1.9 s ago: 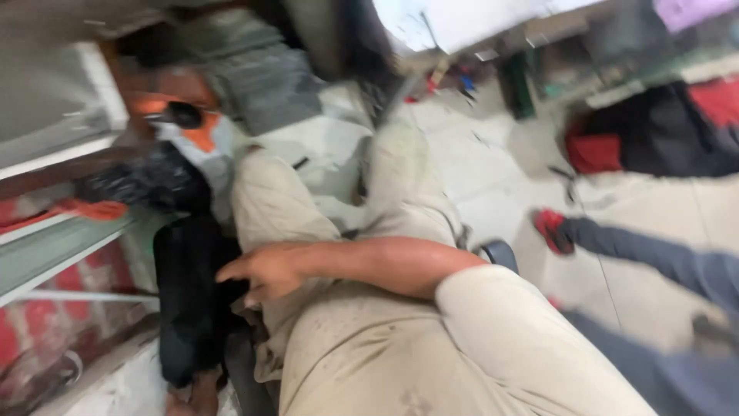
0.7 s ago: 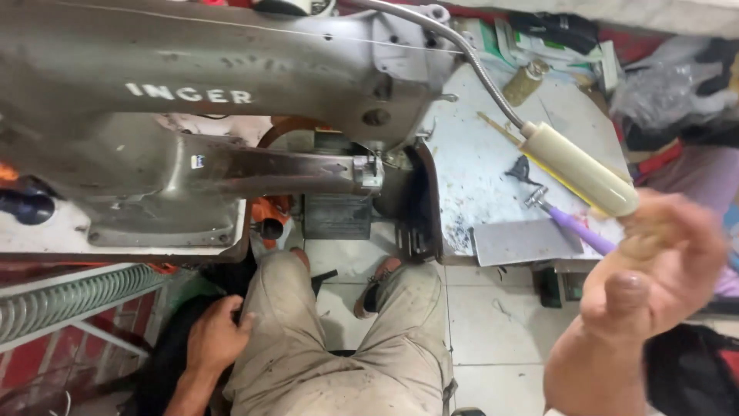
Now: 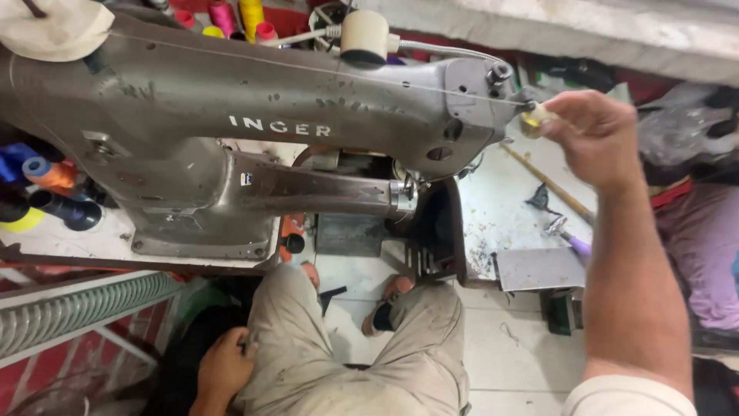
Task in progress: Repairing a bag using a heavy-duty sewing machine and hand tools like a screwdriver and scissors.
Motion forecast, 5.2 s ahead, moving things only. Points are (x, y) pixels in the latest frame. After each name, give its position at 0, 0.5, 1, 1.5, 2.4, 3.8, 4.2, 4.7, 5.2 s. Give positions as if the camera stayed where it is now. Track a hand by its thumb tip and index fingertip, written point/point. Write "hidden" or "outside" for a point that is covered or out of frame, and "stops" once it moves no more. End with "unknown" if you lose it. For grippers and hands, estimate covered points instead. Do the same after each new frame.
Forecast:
black fabric bag: (188, 356) (188, 356) (188, 356) (188, 356) (188, 356) (188, 356) (188, 356) (188, 356) (214, 363)
cream gooseneck lamp: (538, 119) (500, 163) (500, 163) (500, 163) (500, 163) (500, 163) (500, 163) hidden hidden
left hand: (252, 347)/(248, 336) (251, 346)/(244, 334) (277, 322)/(271, 309) (291, 339)/(284, 322) (296, 337)/(291, 316) outside (57, 266)/(51, 231) (102, 353)/(78, 330) (202, 362)/(197, 326)
right hand: (542, 128)/(547, 110) (492, 184)/(513, 138) (475, 399)/outside (412, 395)/(420, 415) (413, 45)/(411, 59) (253, 310)/(259, 312) (248, 397)/(247, 407) (415, 356)/(428, 321) (385, 396)/(383, 366)

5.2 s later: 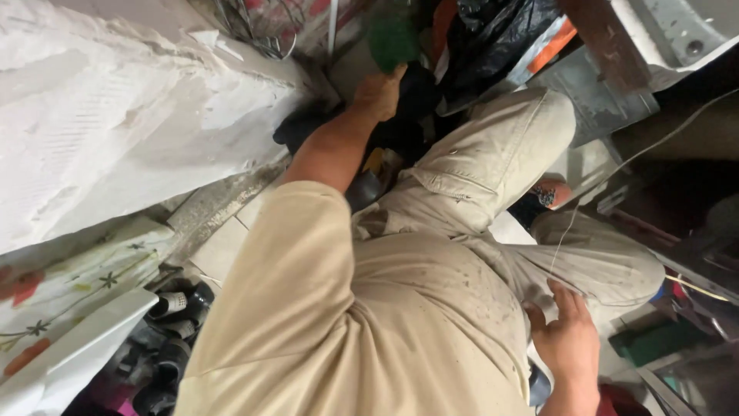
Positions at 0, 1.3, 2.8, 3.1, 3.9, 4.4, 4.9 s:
black fabric bag: (387, 116) (315, 122) stops
beige thread on yellow spool: hidden (418, 100) (372, 239) outside outside (87, 262) outside
left hand: (384, 108)/(403, 66) (409, 119)/(405, 123) (392, 213)/(402, 203) outside outside unknown
right hand: (531, 305)/(550, 282) (583, 57)/(617, 14) (437, 160)/(433, 117) (516, 281)/(528, 291) (435, 348)/(400, 269) (601, 331)/(614, 318) unknown

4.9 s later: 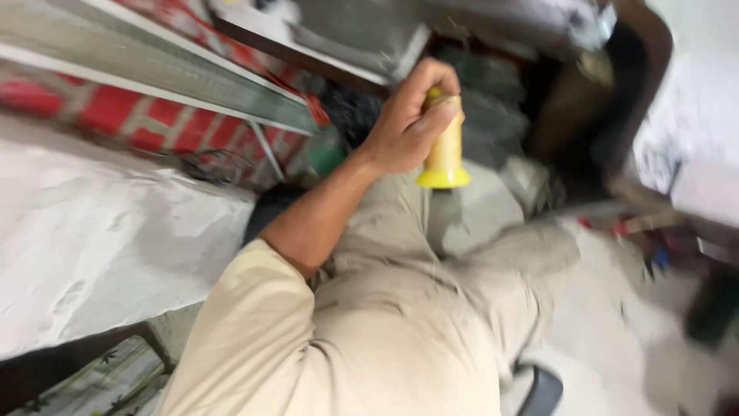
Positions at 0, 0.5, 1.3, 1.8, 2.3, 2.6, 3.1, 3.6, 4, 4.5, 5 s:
beige thread on yellow spool: (445, 141) (517, 205) (520, 170) (457, 242) (447, 232) (449, 234) (464, 212) (457, 234) (458, 204) (458, 207) (450, 221)
left hand: (450, 100)/(448, 93) (537, 188)/(547, 165) (493, 182)/(484, 159) (446, 226)/(454, 209) (427, 208)/(442, 199) (433, 206)/(445, 201) (436, 197)/(450, 187) (438, 213)/(446, 203) (435, 219)/(438, 203) (434, 223)/(441, 208) (423, 229)/(435, 218)

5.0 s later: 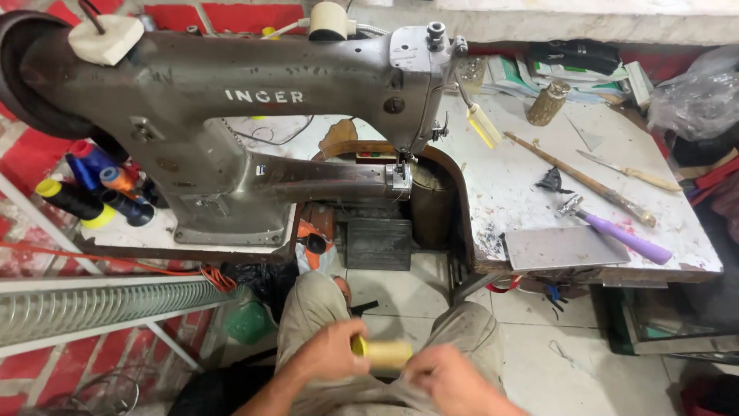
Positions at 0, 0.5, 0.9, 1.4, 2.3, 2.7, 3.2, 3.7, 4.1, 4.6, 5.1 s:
beige thread on yellow spool: (383, 352) (386, 365) (388, 371) (389, 335) (390, 338) (383, 344) (378, 348) (403, 317) (449, 254) (455, 293) (363, 241)
left hand: (363, 372)/(369, 355) (363, 375)/(368, 361) (360, 372)/(368, 352) (373, 351)/(373, 331) (392, 360)/(392, 330) (383, 366)/(386, 336) (379, 368)/(382, 337) (408, 342)/(405, 305) (456, 280)/(449, 252) (445, 312)/(451, 279) (366, 339)/(344, 286)
right hand: (416, 377)/(420, 382) (415, 381)/(425, 389) (417, 388)/(419, 403) (413, 366)/(424, 321) outside (442, 381)/(481, 408) (491, 397)/outside (461, 337)/(481, 314) (454, 367)/(459, 355) (452, 308)/(477, 268) (363, 251)/(372, 241)

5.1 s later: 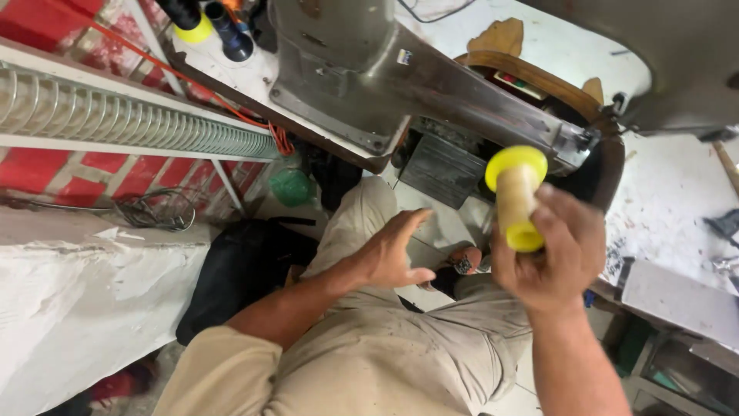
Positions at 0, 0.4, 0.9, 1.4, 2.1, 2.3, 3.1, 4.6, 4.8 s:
beige thread on yellow spool: (518, 199) (490, 1) hidden hidden hidden hidden hidden hidden hidden
black thread on yellow spool: (184, 15) (184, 15) (184, 15) (184, 15) outside (144, 25) (247, 215) (285, 207) (291, 212)
left hand: (429, 273)/(430, 211) (379, 270)/(375, 221) (368, 257)/(366, 219) (322, 203)/(326, 193) (184, 3)/(176, 3) (149, 39)/(114, 41) (230, 211)/(214, 207) (278, 202)/(277, 197) (295, 210)/(288, 200)
right hand: (508, 208)/(537, 209) (475, 10)/outside unknown

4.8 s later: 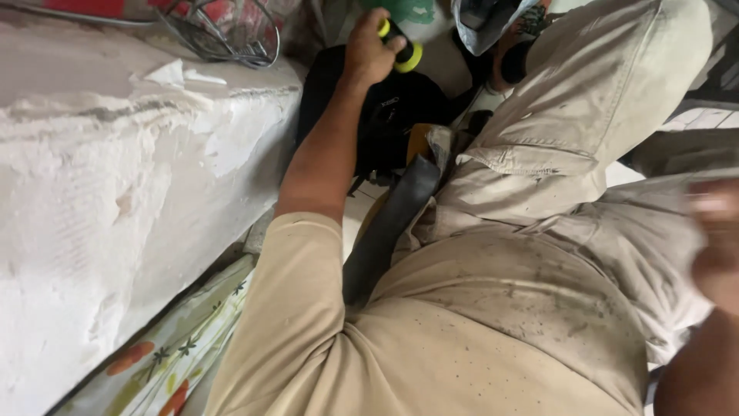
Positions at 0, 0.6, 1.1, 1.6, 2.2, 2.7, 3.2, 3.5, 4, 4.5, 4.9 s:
black fabric bag: (381, 121) (342, 151) (376, 147) (376, 147) (376, 147) (376, 147) (376, 147) (376, 147) (376, 147) hidden hidden
black thread on yellow spool: (398, 45) (397, 59) (396, 70) (406, 71) (410, 62) (408, 56) stops
left hand: (400, 42)/(389, 23) (378, 181)/(373, 181) (390, 79)/(394, 59) (403, 72)/(408, 63) (421, 73)/(423, 56) (375, 84)/(371, 75) (321, 30)/outside unknown
right hand: (663, 204)/(649, 208) (506, 201)/(498, 201) (554, 193)/(547, 186) (470, 173)/(460, 173) (451, 176)/(439, 176) (482, 122)/(467, 127) outside unknown

